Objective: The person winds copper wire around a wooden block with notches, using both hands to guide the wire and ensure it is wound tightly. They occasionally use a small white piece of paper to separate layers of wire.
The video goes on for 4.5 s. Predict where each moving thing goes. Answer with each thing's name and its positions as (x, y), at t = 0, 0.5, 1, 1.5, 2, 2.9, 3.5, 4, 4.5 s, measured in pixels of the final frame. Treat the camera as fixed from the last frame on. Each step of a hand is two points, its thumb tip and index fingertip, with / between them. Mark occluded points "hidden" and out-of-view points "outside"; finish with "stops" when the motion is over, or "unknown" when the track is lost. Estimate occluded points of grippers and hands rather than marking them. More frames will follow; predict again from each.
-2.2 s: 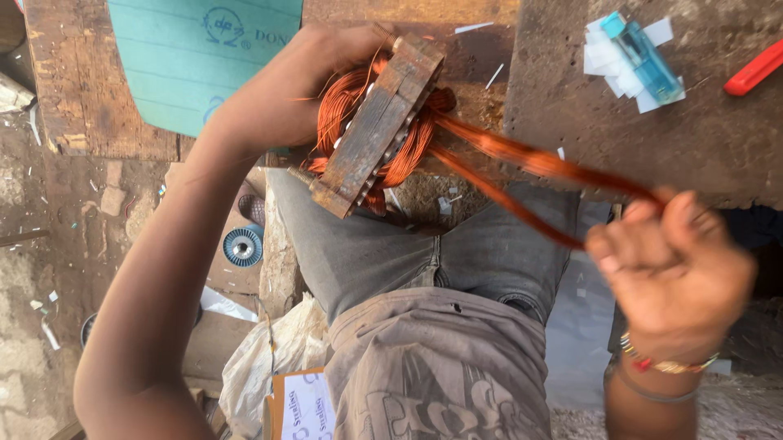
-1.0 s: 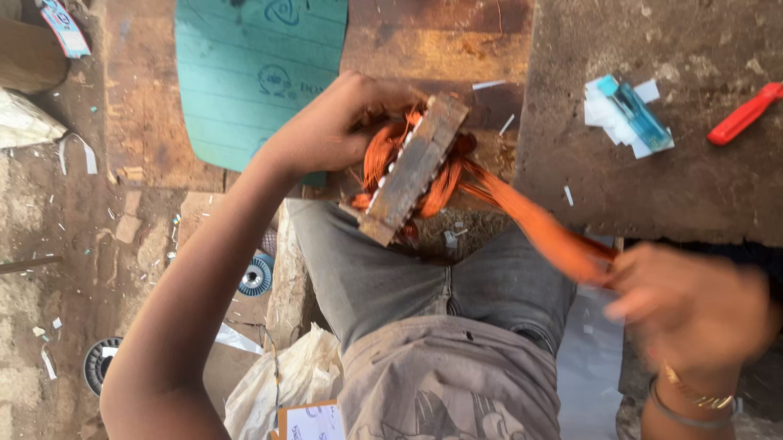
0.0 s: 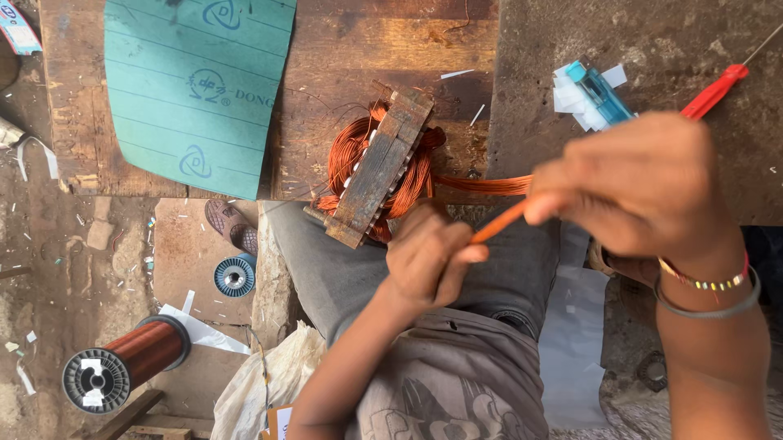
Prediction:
loop of copper wire: (508, 202) (527, 177) (498, 168) (531, 137) (533, 151) (530, 148) (525, 149) (528, 150) (509, 154)
left hand: (490, 248)/(468, 235) (430, 209)/(443, 197) (372, 240)/(291, 200) (292, 140)/(289, 124) (330, 182)/(330, 182) (271, 238)/(275, 217) (331, 220)/(316, 212) (343, 174)/(348, 169) (378, 151)/(373, 150)
right hand: (527, 217)/(535, 193) (451, 196)/(440, 170) (453, 156)/(455, 147) (445, 146)/(430, 128) (450, 141)/(431, 123) (450, 144)/(432, 125) (447, 147)/(429, 131) (446, 144)/(428, 129) (465, 148)/(448, 131)

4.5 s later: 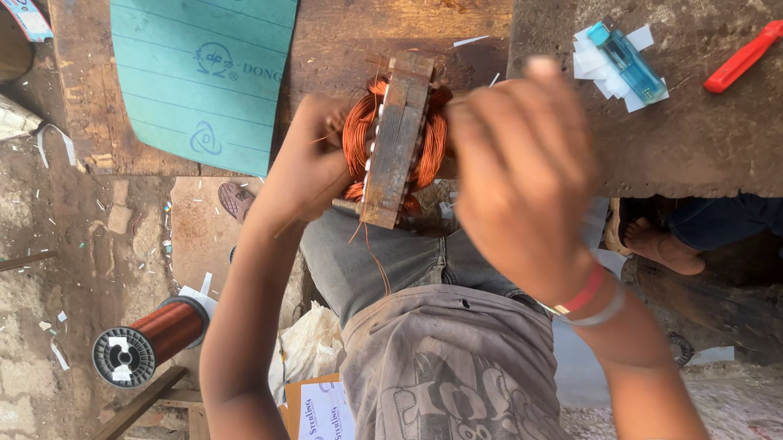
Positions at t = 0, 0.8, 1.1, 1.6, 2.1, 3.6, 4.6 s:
metal stator core with copper windings: (396, 139) (384, 143) (380, 142) (379, 149) (383, 152) (392, 140) (396, 149)
loop of copper wire: (529, 134) (497, 142) (499, 127) (494, 122) (496, 133) (501, 117) (509, 120)
left hand: (388, 134)/(383, 133) (356, 143)/(360, 148) (358, 138)/(364, 148) (360, 154)/(351, 144) (360, 149)/(355, 130) (369, 155)/(369, 121) (364, 160)/(375, 125)
right hand: (481, 128)/(463, 109) (481, 235)/(459, 219) (451, 177)/(428, 162) (442, 164)/(423, 142) (452, 167)/(436, 155) (453, 155)/(430, 130) (437, 168)/(432, 134)

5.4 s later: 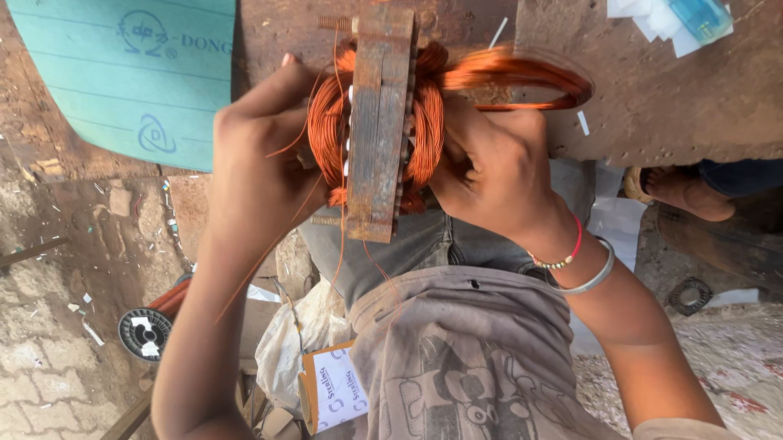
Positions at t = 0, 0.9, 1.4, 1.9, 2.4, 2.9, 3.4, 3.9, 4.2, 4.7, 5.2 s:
metal stator core with copper windings: (378, 125) (382, 121) (382, 125) (382, 124) (369, 127) (371, 125) (370, 123) (344, 123) (367, 121) (379, 120) (379, 121)
loop of copper wire: (516, 81) (522, 70) (521, 73) (518, 76) (507, 75) (505, 75) (502, 83) (491, 80) (504, 69) (514, 78) (512, 86)
left hand: (358, 145)/(354, 102) (342, 143)/(347, 103) (335, 138)/(349, 104) (339, 143)/(347, 110) (337, 141)/(341, 114) (318, 112)/(291, 107) (348, 116)/(337, 112) (351, 102)/(336, 101) (355, 111)/(339, 99) stops
right hand: (418, 139)/(413, 99) (431, 136)/(421, 98) (422, 134)/(414, 94) (434, 143)/(417, 90) (420, 134)/(416, 119) (431, 126)/(421, 119) (448, 113)/(447, 98) (436, 133)/(423, 116) (450, 121)/(418, 113) (452, 104)/(450, 99) (452, 140)/(448, 142)

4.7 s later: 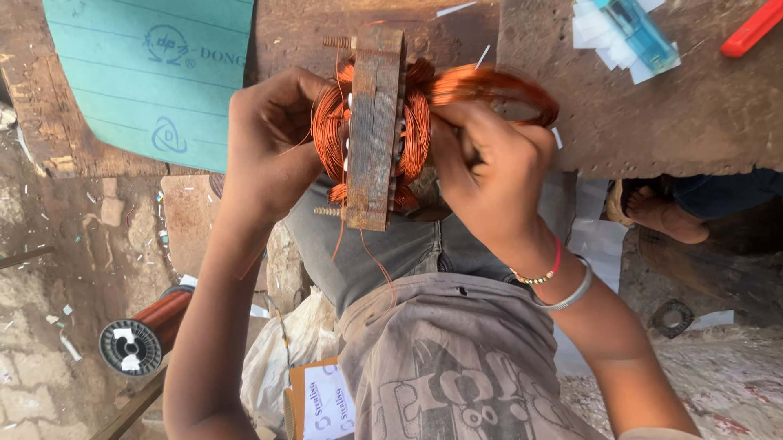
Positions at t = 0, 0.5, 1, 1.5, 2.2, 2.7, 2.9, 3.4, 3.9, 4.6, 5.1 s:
metal stator core with copper windings: (374, 128) (374, 129) (362, 116) (375, 127) stops
large rusty scissors: hidden hidden hidden hidden hidden hidden hidden outside outside outside (549, 290)
small white paper strip: hidden hidden hidden hidden hidden hidden hidden (622, 87) (580, 134) (572, 193) (547, 208)
left hand: (352, 126)/(340, 112) (353, 124)/(342, 111) (346, 115)/(327, 100) (283, 188)/(252, 182) (459, 204)/(459, 195) (395, 218)/(394, 210) (401, 217)/(398, 209) (416, 216)/(412, 208) (480, 220)/(481, 210) (553, 200)/(554, 182) (542, 214)/(544, 195)
right hand: (440, 118)/(439, 114) (440, 150)/(436, 152) (461, 171)/(444, 157) (557, 109)/(554, 84) (566, 171)/(558, 176) (649, 114)/(662, 95) (643, 116)/(645, 95) (628, 124)/(621, 101) (606, 182)/(641, 144) (743, 213)/outside (528, 363)/(508, 328)

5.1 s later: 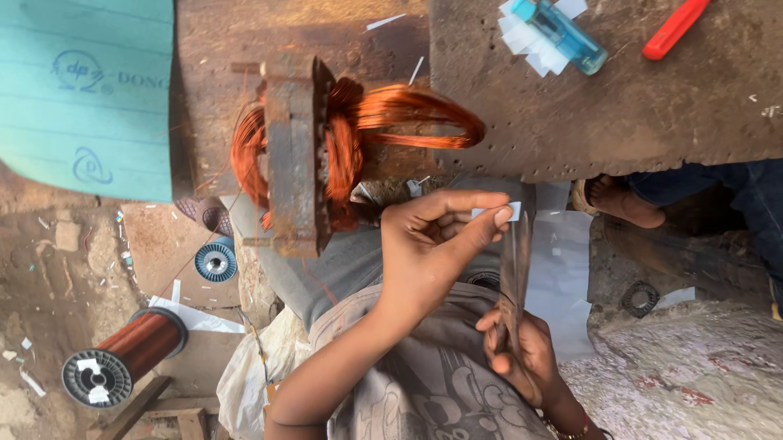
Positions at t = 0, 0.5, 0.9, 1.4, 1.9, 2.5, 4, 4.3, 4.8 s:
metal stator core with copper windings: (295, 155) (295, 155) (295, 155) (295, 155) (295, 155) (295, 155) (313, 157) (309, 155) (312, 147)
loop of copper wire: (420, 117) (420, 117) (420, 117) (420, 117) (420, 117) (420, 117) (432, 105) stops
large rusty scissors: (513, 293) (501, 292) (637, 92) (641, 54) stops
small white paper strip: (502, 213) (487, 221) (477, 228) hidden hidden (494, 226) hidden hidden hidden
left hand: (497, 220)/(499, 199) (493, 223)/(491, 207) (476, 236)/(479, 215) (500, 218)/(526, 154) (534, 165)/(543, 51) (477, 234)/(484, 214) (282, 154)/(272, 133) (277, 147)/(266, 145) (281, 146)/(269, 138)
right hand: (500, 366)/(481, 330) (465, 342)/(477, 327) (625, 181)/(648, 139) (617, 80)/(635, 39) (583, 58)/(604, 33) (504, 224)/(505, 218) (395, 172)/(396, 170) (390, 187)/(393, 178) (392, 157)/(376, 149)

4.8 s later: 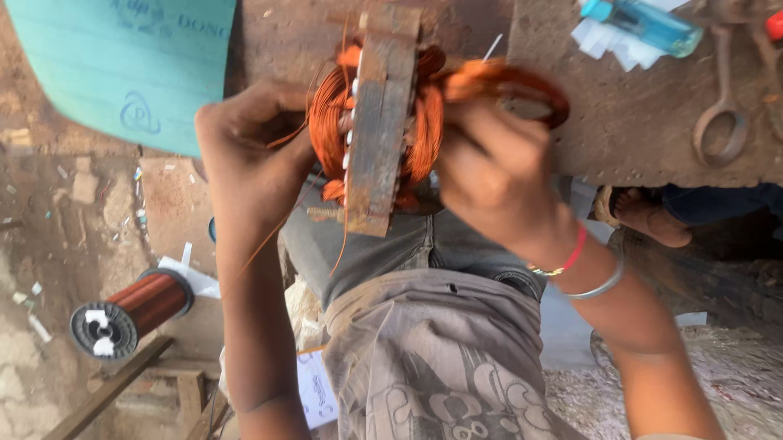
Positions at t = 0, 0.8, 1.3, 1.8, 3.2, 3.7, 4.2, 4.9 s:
metal stator core with copper windings: (380, 121) (384, 125) (384, 125) (389, 110) (377, 103) (378, 104) (382, 108) (376, 110)
loop of copper wire: (505, 92) (466, 84) (445, 82) (472, 193) (435, 204) (417, 189) (427, 197) (431, 203)
left hand: (339, 119)/(327, 109) (174, 235)/(163, 230) (368, 246)/(331, 161) (389, 57)/(369, 122) (334, 108)/(340, 86) (333, 109)/(349, 82) (351, 120)/(343, 94) (351, 123)/(343, 93)
right hand: (450, 143)/(438, 132) (499, 88)/(488, 43) (483, 73)/(458, 53) (470, 96)/(464, 86) (436, 114)/(436, 117) (442, 129)/(416, 108) (438, 122)/(429, 113) (398, 135)/(409, 113)

